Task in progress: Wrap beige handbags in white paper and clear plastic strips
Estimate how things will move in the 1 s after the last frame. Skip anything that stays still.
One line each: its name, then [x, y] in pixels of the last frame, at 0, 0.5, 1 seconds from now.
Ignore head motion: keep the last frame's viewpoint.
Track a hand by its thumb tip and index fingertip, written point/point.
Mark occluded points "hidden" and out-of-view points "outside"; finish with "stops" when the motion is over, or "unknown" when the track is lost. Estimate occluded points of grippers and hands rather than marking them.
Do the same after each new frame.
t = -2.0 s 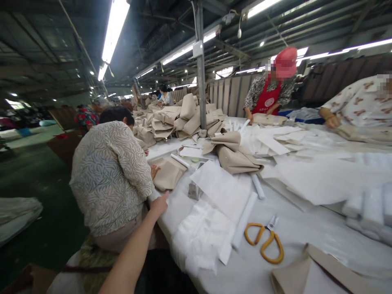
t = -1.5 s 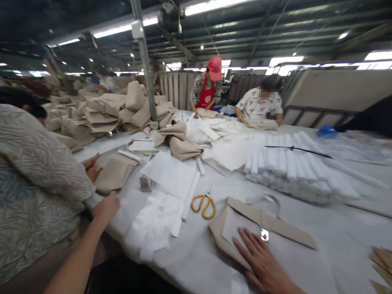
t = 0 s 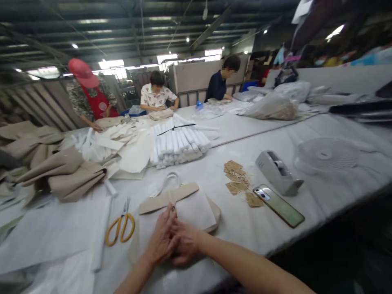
beige handbag with white paper: [176, 216] [157, 226] [148, 225]
left hand: [178, 233]/[175, 211] [180, 247]/[186, 223] [178, 248]/[188, 228]
right hand: [172, 261]/[164, 248] [222, 220]/[217, 202] [221, 217]/[217, 216]

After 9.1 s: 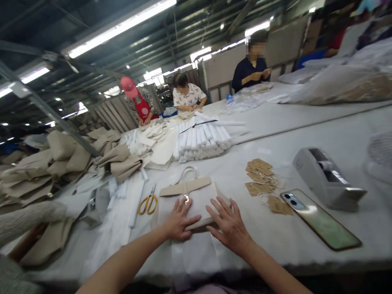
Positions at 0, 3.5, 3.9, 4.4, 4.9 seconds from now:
beige handbag with white paper: [190, 206] [182, 204] [181, 203] [184, 202] [186, 203]
left hand: [189, 232]/[200, 217] [181, 209]/[187, 202] [174, 223]/[185, 197] [174, 230]/[186, 203] [178, 224]/[189, 208]

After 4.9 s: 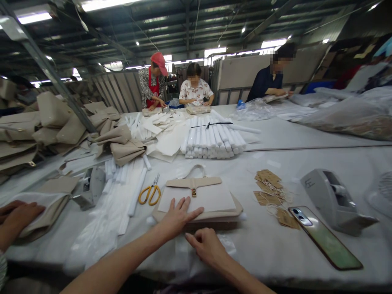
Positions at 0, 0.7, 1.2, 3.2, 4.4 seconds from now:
left hand: [186, 221]/[201, 207] [191, 228]/[203, 213] [216, 213]/[217, 195] [213, 214]/[218, 197] [213, 208]/[220, 199]
right hand: [189, 228]/[194, 242] [225, 221]/[207, 210] [224, 223]/[207, 210] [208, 172]/[209, 176] [210, 175]/[212, 180]

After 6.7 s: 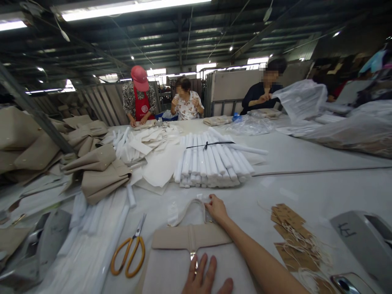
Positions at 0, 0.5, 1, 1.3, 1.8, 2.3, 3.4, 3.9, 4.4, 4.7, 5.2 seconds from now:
beige handbag with white paper: [193, 261] [193, 266] [194, 268] [194, 269] [190, 279] [190, 283] [190, 292] [192, 292] [191, 288] stops
clear plastic strip: [207, 209] [208, 213] [212, 205] [209, 201] [217, 267] [223, 279] [225, 291] [223, 276] [221, 272] [222, 275] [221, 269]
left hand: [224, 287]/[232, 279] outside/[232, 280] outside/[232, 282] outside/[232, 285] outside/[223, 287] outside outside outside outside outside outside
right hand: [205, 202]/[208, 201] [206, 202]/[208, 203] [206, 186]/[206, 187] [200, 177]/[200, 179] outside outside outside outside outside outside outside

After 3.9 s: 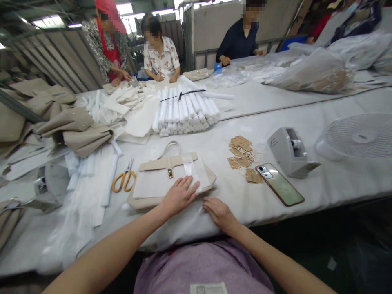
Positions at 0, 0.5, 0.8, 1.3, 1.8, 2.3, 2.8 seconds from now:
clear plastic strip: [202, 209] [202, 204] [202, 209] [200, 211] [198, 197] [195, 186] [194, 177]
left hand: [196, 195]/[199, 182] [196, 194]/[198, 182] [195, 194]/[198, 180] [197, 194]/[197, 180] [197, 194]/[197, 180] [196, 192]/[197, 179] [193, 186]/[195, 178]
right hand: [206, 206]/[201, 207] [208, 202]/[199, 197] [207, 204]/[198, 203] [207, 207]/[198, 206] [204, 197]/[196, 198] [198, 184]/[195, 188] [198, 182]/[197, 181]

